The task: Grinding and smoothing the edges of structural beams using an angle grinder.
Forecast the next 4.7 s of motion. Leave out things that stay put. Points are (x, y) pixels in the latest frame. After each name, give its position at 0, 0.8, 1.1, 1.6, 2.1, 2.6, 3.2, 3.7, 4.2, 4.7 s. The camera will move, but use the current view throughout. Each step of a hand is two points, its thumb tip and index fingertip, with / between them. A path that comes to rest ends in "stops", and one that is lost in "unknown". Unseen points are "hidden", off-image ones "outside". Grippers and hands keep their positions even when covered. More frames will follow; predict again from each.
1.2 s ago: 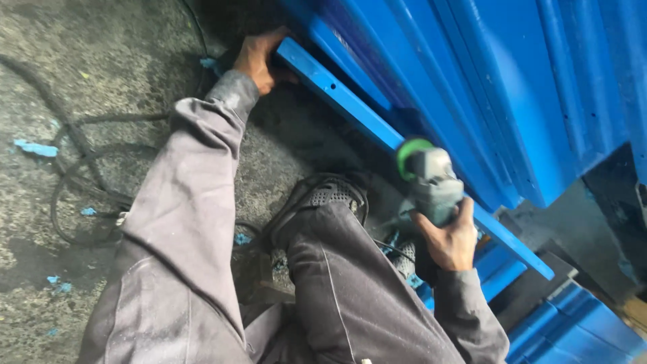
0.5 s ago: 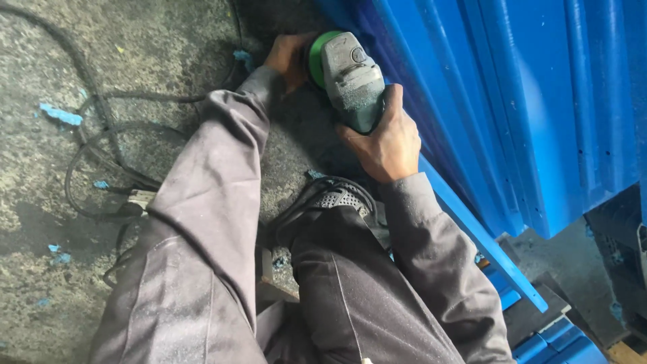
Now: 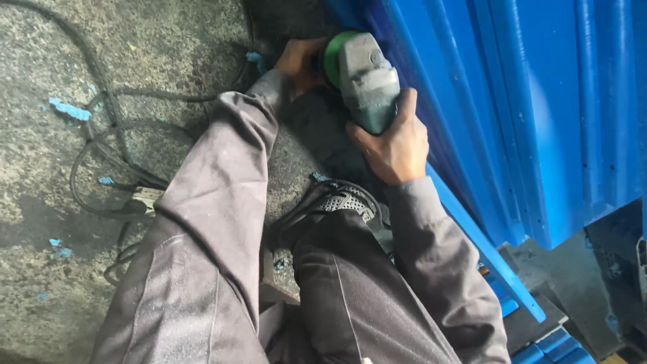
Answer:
angle grinder with green disc: (370, 91) (397, 154) (404, 173) (372, 109) (495, 274) (504, 265) (494, 248) (499, 242) (511, 349) outside
long blue beam: (435, 182) (434, 187) (428, 180) (437, 189) (443, 199) (447, 190) (439, 180) (427, 180) (438, 160) (511, 225)
left hand: (334, 84)/(340, 47) (326, 83)/(333, 46) (319, 81)/(325, 44) (316, 78)/(322, 46) (328, 78)/(333, 45) (345, 47)/(352, 17) outside (362, 20)/outside (414, 49)/(430, 19) (506, 215)/(500, 188)
right hand: (353, 131)/(406, 99) (379, 186)/(425, 164) (382, 199)/(423, 175) (357, 152)/(402, 118) (474, 277)/(502, 285) (482, 273)/(507, 278) (470, 258)/(499, 257) (477, 261)/(505, 255) (499, 345)/(509, 361) outside

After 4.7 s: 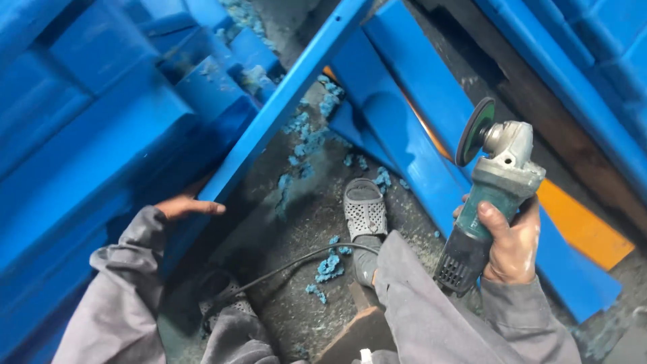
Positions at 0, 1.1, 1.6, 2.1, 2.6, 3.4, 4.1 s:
angle grinder with green disc: (497, 192) (587, 227) (539, 226) (473, 220) (414, 219) (377, 208) (381, 204)
long blue beam: (278, 109) (279, 207) (129, 303) (180, 259) (238, 262) (242, 290) (253, 292)
left hand: (222, 214)/(221, 180) (237, 268)/(243, 177) (113, 354)/(106, 277) (219, 266)/(183, 230) (239, 290)/(224, 221) (219, 341)/(242, 257) (232, 342)/(253, 255)
right hand: (480, 207)/(499, 176) (581, 236)/(565, 214) (543, 233)/(528, 213) (468, 231)/(473, 200) (413, 248)/(425, 200) (383, 238)/(392, 184) (389, 225)/(381, 183)

